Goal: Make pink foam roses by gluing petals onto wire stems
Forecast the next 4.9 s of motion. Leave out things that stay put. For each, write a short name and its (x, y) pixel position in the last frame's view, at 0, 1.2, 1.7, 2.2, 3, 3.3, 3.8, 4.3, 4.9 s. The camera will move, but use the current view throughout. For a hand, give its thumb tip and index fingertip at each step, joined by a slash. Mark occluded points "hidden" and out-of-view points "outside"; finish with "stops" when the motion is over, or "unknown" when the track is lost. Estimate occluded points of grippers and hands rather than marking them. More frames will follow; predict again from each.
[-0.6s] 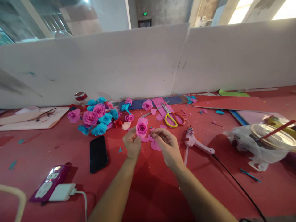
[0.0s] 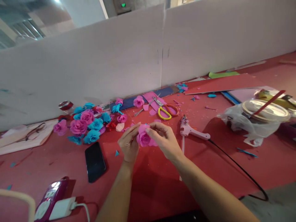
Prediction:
pink foam rose on wire stem: (144, 136) hidden (141, 134) (131, 131) (114, 128) (95, 130) (95, 126) (124, 128) (137, 131)
pink foam petal: hidden hidden hidden hidden hidden hidden (154, 124) (148, 128) (147, 126)
right hand: (147, 130)/(147, 132) (147, 130)/(146, 131) (147, 131)/(147, 134) (148, 132)/(147, 122) (160, 122)/(159, 117) (162, 127)/(158, 126) (156, 128)/(154, 125) (146, 130)/(146, 123) (149, 124)/(147, 123)

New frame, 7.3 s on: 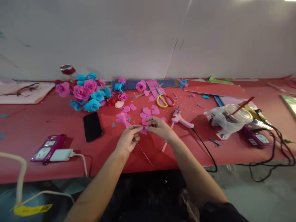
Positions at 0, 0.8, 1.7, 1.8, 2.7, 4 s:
pink foam rose on wire stem: (123, 118) (128, 125) (128, 126) (128, 126) (128, 125) (127, 92)
pink foam petal: (145, 123) (144, 134) (144, 134) (144, 134) (144, 133) (152, 98)
pink hot glue gun: (180, 119) (181, 119) (159, 135) (159, 135) (157, 130) (183, 117)
left hand: (145, 128)/(140, 128) (142, 134)/(140, 131) (142, 134)/(140, 132) (143, 134)/(140, 131) (142, 135)/(140, 131) (133, 101)/(134, 105)
right hand: (145, 129)/(144, 123) (178, 125)/(175, 125) (160, 141)/(154, 136) (159, 141)/(154, 136) (158, 135)/(153, 131) (156, 96)/(154, 98)

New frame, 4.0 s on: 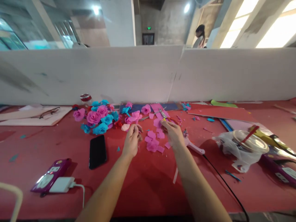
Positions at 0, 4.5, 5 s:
pink foam rose on wire stem: (135, 118) (135, 127) (135, 126)
pink foam petal: (158, 123) (141, 124) (140, 124)
right hand: (161, 122)/(160, 123) (143, 124)/(142, 126) (144, 125)/(142, 126)

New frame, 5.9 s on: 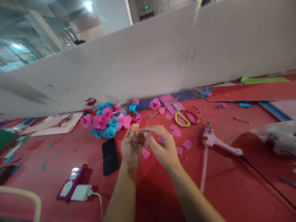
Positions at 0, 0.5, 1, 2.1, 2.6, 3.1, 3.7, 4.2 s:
pink foam rose on wire stem: (123, 121) (136, 125) (139, 127) (139, 126) (139, 126) (140, 128) (140, 129) (138, 121)
left hand: (136, 130)/(132, 137) (143, 138)/(137, 143) (145, 136)/(141, 144) (145, 136)/(144, 145) (145, 136)/(144, 142) (148, 137)/(147, 140) (150, 136)/(151, 142) (146, 130)/(149, 133)
right hand: (146, 133)/(140, 131) (147, 131)/(148, 122) (146, 132)/(149, 126) (146, 132)/(153, 128) (147, 134)/(145, 135) (145, 135)/(144, 131) (167, 123)/(162, 125) (155, 126)/(158, 129)

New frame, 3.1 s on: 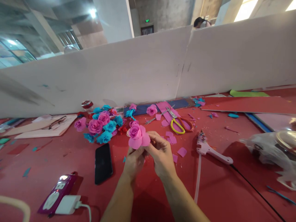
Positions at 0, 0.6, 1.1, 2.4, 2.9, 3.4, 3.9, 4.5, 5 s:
pink foam rose on wire stem: (137, 135) (137, 136) (135, 127) (139, 136) (134, 150) (145, 143) (151, 132) (152, 140) (135, 155)
left hand: (145, 144)/(144, 147) (147, 143)/(147, 149) (143, 137)/(145, 140) unknown
right hand: (142, 142)/(141, 138) (164, 131)/(159, 133) (152, 134)/(155, 136) (146, 143)/(142, 139) (145, 148)/(135, 149) (142, 144)/(140, 142) (145, 137)/(147, 135) (145, 143)/(146, 146) (137, 148)/(134, 153)

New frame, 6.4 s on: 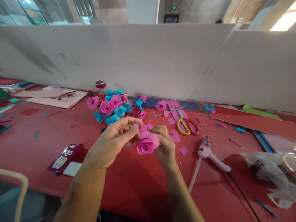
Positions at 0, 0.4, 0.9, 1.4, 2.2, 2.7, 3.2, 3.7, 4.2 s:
pink foam rose on wire stem: (147, 143) (151, 139) (150, 141) (149, 143) (150, 139) (147, 141) (148, 132) (147, 125) (156, 140)
left hand: (139, 124)/(141, 124) (149, 139)/(151, 130) (142, 135)/(141, 140) (141, 137)/(144, 140) (142, 132)/(144, 126) (132, 119)/(141, 127) (152, 136)/(152, 129) (148, 126)/(148, 122) (154, 135)/(158, 134)
right hand: (150, 138)/(146, 141) (152, 136)/(150, 139) (154, 135)/(150, 138) (155, 136)/(147, 138) (152, 136)/(149, 138) (151, 136)/(146, 137) (155, 133)/(147, 136) (164, 126)/(162, 120) (165, 132)/(162, 138)

